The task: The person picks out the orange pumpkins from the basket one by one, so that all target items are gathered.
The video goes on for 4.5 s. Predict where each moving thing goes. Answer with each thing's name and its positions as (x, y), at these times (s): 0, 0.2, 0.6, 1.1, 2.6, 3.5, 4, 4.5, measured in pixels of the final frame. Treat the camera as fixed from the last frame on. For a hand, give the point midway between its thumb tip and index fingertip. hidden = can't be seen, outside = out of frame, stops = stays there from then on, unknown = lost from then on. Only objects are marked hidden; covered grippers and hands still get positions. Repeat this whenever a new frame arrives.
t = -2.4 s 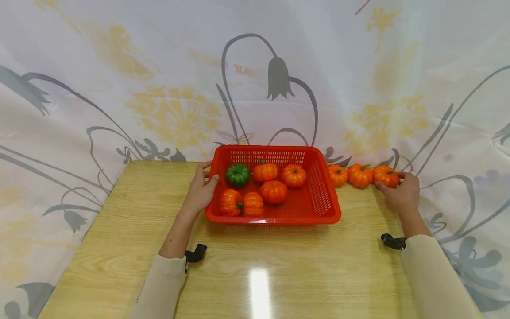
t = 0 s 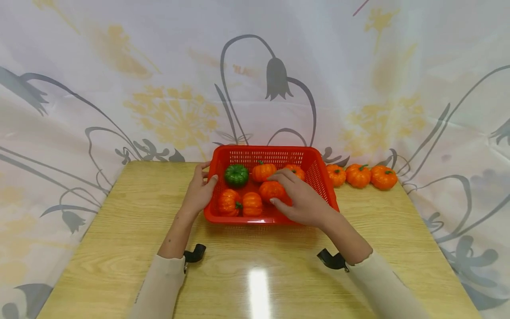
small orange pumpkin: (252, 205) (252, 205) (252, 205) (251, 205) (272, 195) (298, 189) (311, 186) (325, 181)
right hand: (271, 192) (264, 193) (252, 200) (251, 205) (276, 194) (303, 188) (316, 184) (329, 180)

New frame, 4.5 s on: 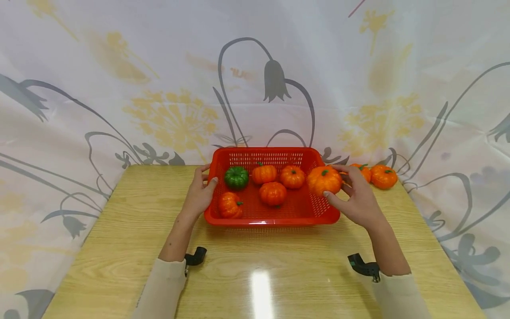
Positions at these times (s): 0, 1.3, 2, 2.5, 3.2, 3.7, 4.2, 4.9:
small orange pumpkin: (324, 182) (350, 185) (344, 195) stops
right hand: (329, 181) (351, 183) (345, 193) (345, 196) (349, 190) (344, 183) (321, 186) (283, 192)

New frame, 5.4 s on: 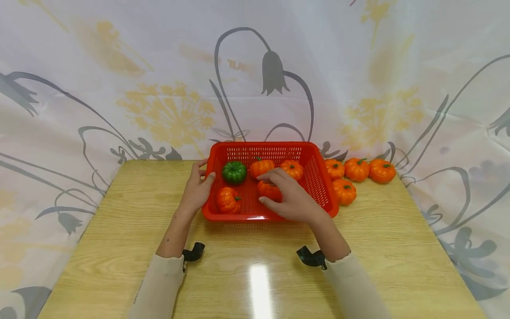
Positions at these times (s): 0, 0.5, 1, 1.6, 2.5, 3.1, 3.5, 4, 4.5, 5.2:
small orange pumpkin: (229, 200) (229, 200) (229, 200) (229, 200) (231, 197) (238, 195) (244, 193) (253, 193) (263, 193) (284, 194)
right hand: (261, 191) (247, 192) (236, 194) (230, 197) (234, 195) (240, 193) (246, 192) (255, 191) (265, 193) (286, 193)

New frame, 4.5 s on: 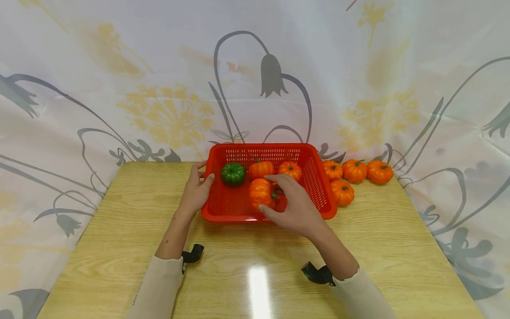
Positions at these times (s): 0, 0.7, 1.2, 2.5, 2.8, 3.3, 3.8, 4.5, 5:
small orange pumpkin: (262, 194) (283, 195) (299, 193) (337, 181) (342, 179) (355, 178) (362, 181) (368, 186) (368, 190)
right hand: (264, 194) (285, 194) (301, 192) (338, 180) (343, 178) (352, 175) (359, 176) (365, 183) (366, 188)

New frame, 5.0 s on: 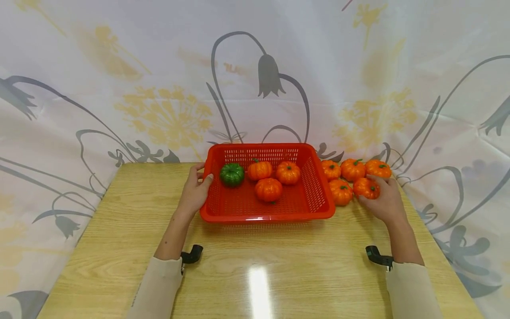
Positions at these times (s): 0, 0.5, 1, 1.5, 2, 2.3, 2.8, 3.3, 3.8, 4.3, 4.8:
right hand: (364, 187) (364, 187) (363, 185) (359, 178) (345, 176) (334, 177) (311, 178) (290, 182) (277, 186) (272, 186) (272, 187)

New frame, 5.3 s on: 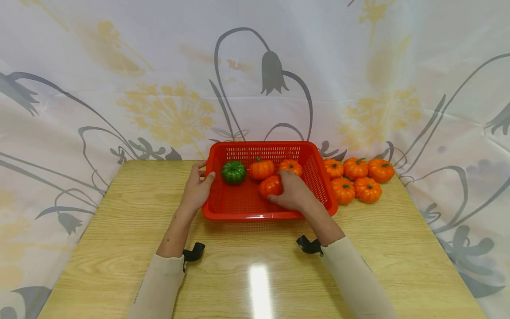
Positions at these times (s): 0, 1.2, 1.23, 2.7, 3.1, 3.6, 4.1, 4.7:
small orange pumpkin: (271, 187) (292, 181) (293, 181) (350, 183) (368, 176) (383, 176) (390, 178) (392, 185)
right hand: (276, 184) (291, 180) (292, 180) (348, 179) (367, 175) (381, 174) (389, 178) (392, 185)

